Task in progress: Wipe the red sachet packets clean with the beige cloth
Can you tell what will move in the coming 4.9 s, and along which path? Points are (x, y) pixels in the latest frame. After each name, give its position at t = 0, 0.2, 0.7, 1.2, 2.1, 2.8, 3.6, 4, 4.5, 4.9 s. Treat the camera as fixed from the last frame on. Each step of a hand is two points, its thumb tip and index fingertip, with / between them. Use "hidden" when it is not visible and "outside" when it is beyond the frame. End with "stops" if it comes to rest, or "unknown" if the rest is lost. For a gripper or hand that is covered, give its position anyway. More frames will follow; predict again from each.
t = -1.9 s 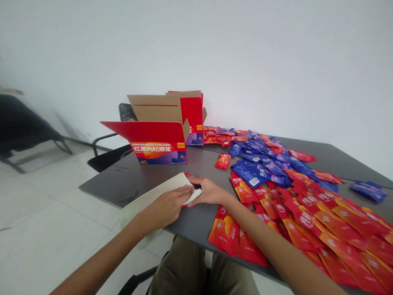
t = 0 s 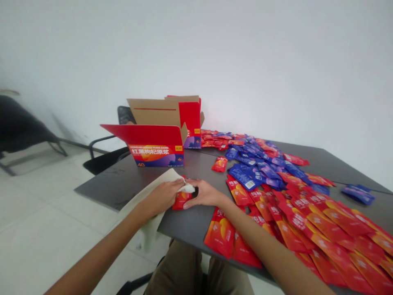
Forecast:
beige cloth: (151, 190) (153, 196) (151, 190) (150, 189) (153, 198) (153, 198) (154, 199) (154, 198) (149, 189) (149, 188)
red sachet packet: (183, 197) (184, 184) (183, 196) (183, 196) (183, 182) (183, 182) (183, 180) (183, 180) (181, 194) (180, 195)

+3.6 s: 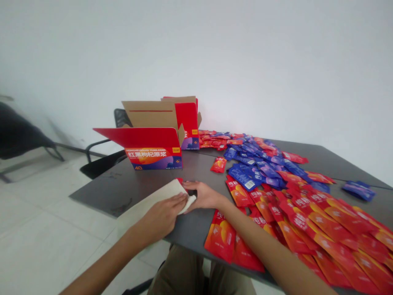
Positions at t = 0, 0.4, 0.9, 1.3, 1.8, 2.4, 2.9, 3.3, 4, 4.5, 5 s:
beige cloth: (151, 202) (151, 201) (146, 192) (146, 190) (147, 197) (146, 192) (146, 195) (147, 196) (140, 198) (143, 203) (148, 201)
red sachet packet: (181, 182) (181, 182) (179, 197) (178, 197) (180, 204) (178, 198) (178, 200) (179, 204) (176, 197) (179, 201) (180, 203)
left hand: (172, 204)/(188, 193) (172, 204)/(188, 193) (170, 199)/(184, 189) (169, 197)/(183, 187) (170, 202)/(186, 191) (170, 199)/(185, 189) (171, 202)/(186, 192) (172, 204)/(187, 192) (168, 193)/(176, 185) (173, 202)/(186, 191) (173, 204)/(188, 193)

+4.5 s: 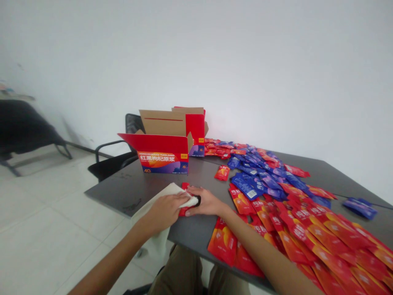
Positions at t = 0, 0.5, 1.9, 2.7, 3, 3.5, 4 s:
beige cloth: (151, 205) (155, 204) (158, 204) (158, 204) (156, 202) (155, 199) (152, 195)
red sachet packet: (184, 206) (185, 207) (188, 188) (186, 187) (186, 189) (184, 207) (183, 203)

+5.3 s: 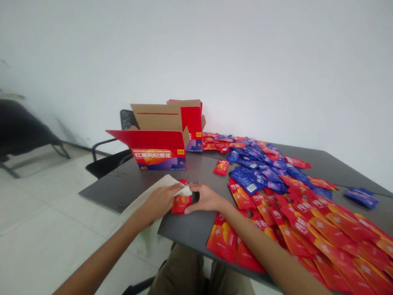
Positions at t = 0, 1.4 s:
beige cloth: (149, 193) (128, 204)
left hand: (173, 201)/(186, 192) (152, 198)/(161, 186)

